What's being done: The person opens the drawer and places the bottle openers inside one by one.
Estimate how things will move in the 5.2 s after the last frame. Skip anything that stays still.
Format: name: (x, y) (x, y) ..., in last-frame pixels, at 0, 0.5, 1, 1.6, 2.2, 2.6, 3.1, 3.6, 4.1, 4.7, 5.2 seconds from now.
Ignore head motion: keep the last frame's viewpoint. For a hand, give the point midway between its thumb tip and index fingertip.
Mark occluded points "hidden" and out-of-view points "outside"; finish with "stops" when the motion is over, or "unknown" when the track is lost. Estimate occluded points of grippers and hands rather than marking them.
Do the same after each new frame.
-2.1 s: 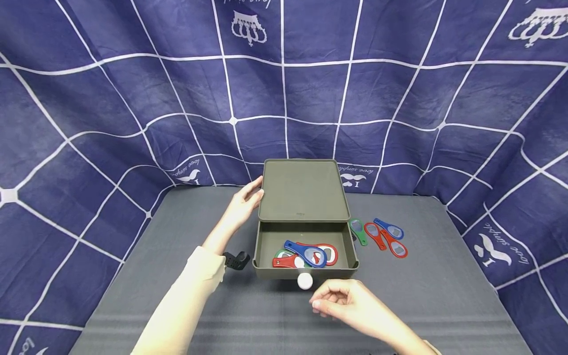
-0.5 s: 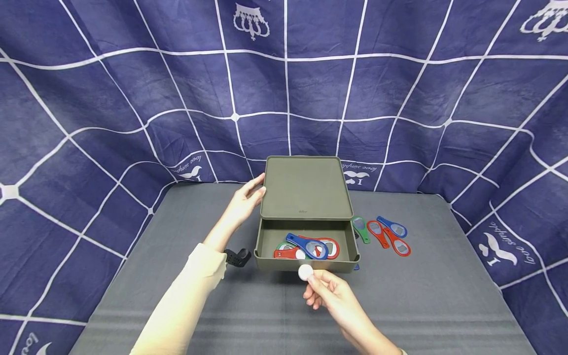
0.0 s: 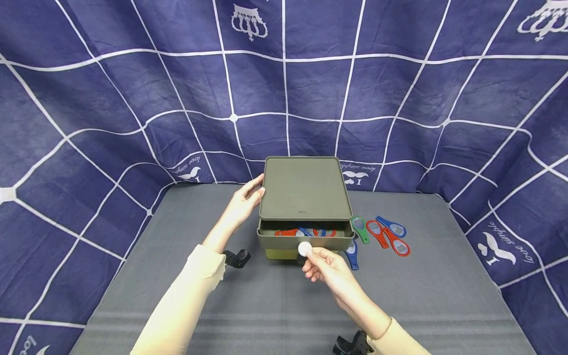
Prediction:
white drawer with yellow knob: hidden (303, 241) (303, 241) (303, 241) (304, 241) (303, 245) (305, 256) (305, 261) stops
right hand: (300, 258) (301, 242) (301, 243) (298, 261) (299, 255) (300, 262) (299, 283) (299, 293) (301, 297) (344, 286) (356, 253)

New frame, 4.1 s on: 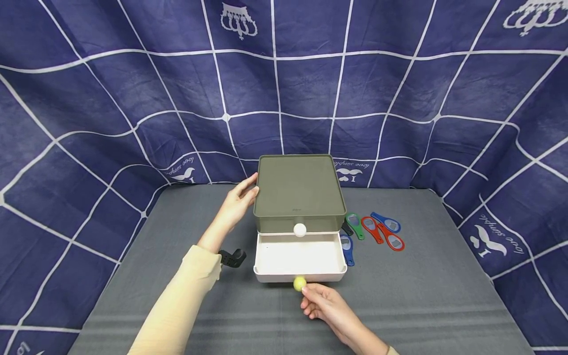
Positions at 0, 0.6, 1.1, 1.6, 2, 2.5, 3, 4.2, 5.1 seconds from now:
blue bottle opener: (347, 249) (347, 249) (347, 249) (347, 250) (347, 249) (348, 248) (366, 236) (306, 261) (301, 267)
right hand: (297, 295) (340, 283) (351, 250) (350, 247) (349, 247) (349, 251) (367, 239) (306, 262) (305, 261)

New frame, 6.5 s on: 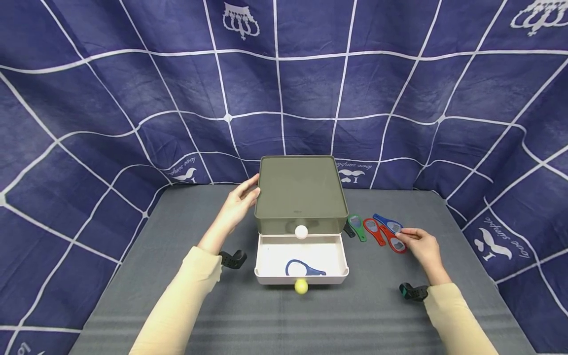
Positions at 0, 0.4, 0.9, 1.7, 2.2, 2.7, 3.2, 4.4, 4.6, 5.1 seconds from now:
red bottle opener: (393, 241) (393, 241) (392, 241) (392, 243) (385, 238) (364, 248) (331, 254) (303, 263) stops
right hand: (401, 235) (401, 241) (398, 244) (399, 242) (389, 237) (366, 243) (332, 250) (304, 259) (306, 259) (322, 248)

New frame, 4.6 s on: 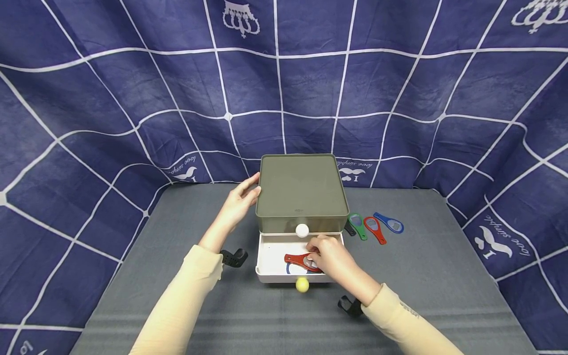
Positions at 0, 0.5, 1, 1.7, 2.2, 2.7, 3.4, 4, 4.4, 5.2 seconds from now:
red bottle opener: (375, 230) (375, 230) (375, 230) (375, 230) (374, 229) (374, 229) (374, 229) (371, 229) (361, 234) (323, 252)
right hand: (307, 257) (323, 246) (359, 227) (381, 227) (383, 234) (380, 236) (378, 241) (374, 240) (366, 248) (330, 260)

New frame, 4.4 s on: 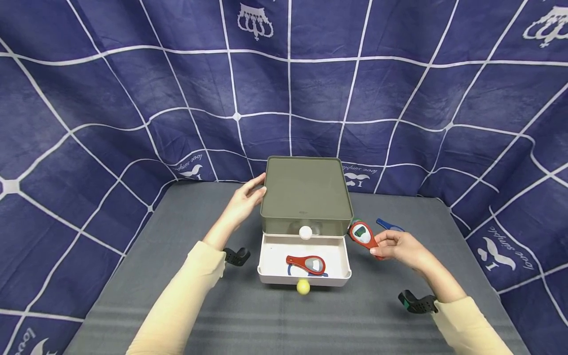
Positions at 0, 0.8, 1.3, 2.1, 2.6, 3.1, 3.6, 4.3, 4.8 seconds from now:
red bottle opener: (366, 239) (327, 255) (310, 255) (306, 251) stops
right hand: (370, 253) (333, 263) (314, 263) (311, 261) (315, 261) (310, 287) (304, 314) (298, 299) (297, 295)

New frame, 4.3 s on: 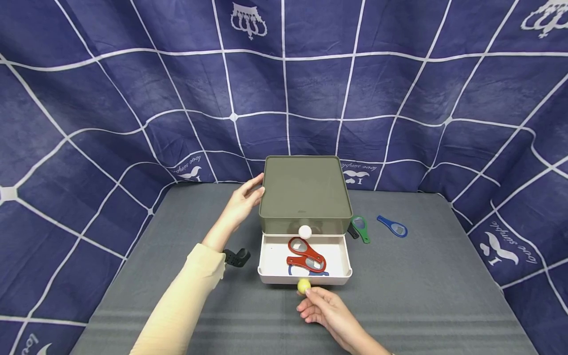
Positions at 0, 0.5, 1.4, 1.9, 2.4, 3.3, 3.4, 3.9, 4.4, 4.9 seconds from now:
white drawer with yellow knob: (304, 260) (304, 259) (304, 246) (303, 240) stops
yellow drawer with dark green knob: hidden hidden (301, 254) (301, 254) (301, 254) (302, 253) (302, 253) (302, 255) (302, 265) (303, 272)
right hand: (298, 299) (297, 294) (299, 259) (299, 253) (297, 260) (298, 264) (297, 263) (298, 265) (298, 285) (300, 303)

